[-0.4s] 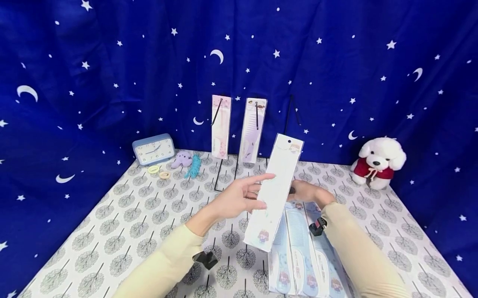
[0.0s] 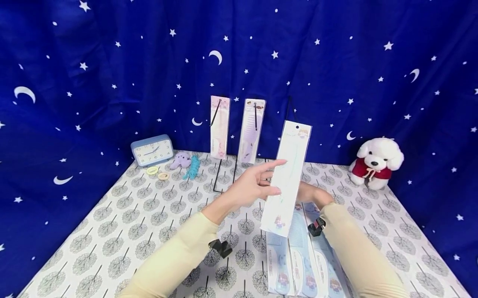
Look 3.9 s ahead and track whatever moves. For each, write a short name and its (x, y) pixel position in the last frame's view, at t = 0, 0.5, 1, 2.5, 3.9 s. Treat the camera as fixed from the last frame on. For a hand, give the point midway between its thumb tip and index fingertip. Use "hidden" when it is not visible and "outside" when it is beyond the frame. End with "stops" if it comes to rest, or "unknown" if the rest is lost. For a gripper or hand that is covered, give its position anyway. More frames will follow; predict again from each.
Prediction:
packaged light blue comb: (287, 179) (288, 171) (287, 152) (282, 128) (282, 130)
left hand: (291, 176) (293, 169) (291, 150) (282, 146) (267, 202)

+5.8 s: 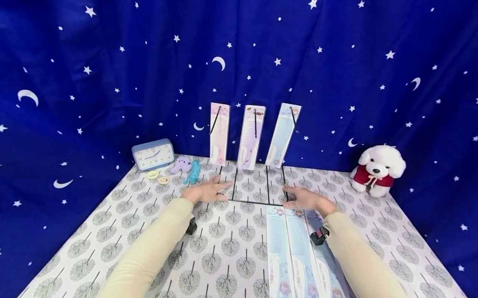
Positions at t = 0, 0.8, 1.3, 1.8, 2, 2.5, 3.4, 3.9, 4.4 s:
packaged light blue comb: (323, 257) (323, 257) (324, 256) (329, 215) (313, 197) (295, 178) (284, 146) (283, 143) (283, 137)
right hand: (290, 195) (324, 211) (331, 236) (338, 202) (329, 186) (309, 169) (298, 142) (297, 141) (303, 149)

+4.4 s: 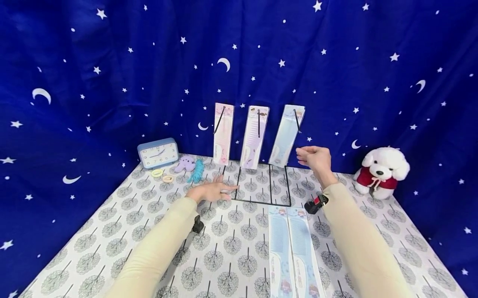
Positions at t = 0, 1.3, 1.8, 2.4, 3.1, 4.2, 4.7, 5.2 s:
packaged light blue comb: (302, 255) (302, 255) (303, 254) (324, 245) (305, 195) (291, 156) (287, 147) (287, 145)
right hand: (305, 150) (310, 243) (311, 229) (319, 220) (320, 183) (304, 148) (301, 141) (301, 141)

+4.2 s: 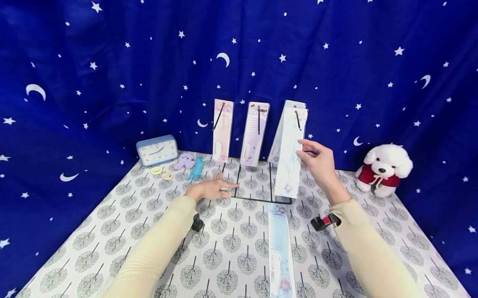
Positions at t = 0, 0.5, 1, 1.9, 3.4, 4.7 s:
packaged light blue comb: (291, 153) (288, 145) (288, 143) (286, 134) stops
right hand: (306, 146) (302, 139) (302, 138) (303, 150) (289, 235) (287, 228)

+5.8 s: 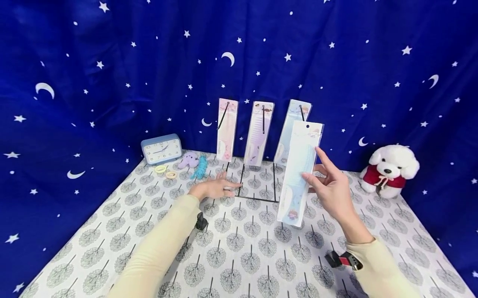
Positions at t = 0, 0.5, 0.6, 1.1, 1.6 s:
packaged light blue comb: (300, 175) (298, 171) (299, 164) (292, 145) hidden
right hand: (317, 163) (314, 158) (315, 153) (307, 137) unknown

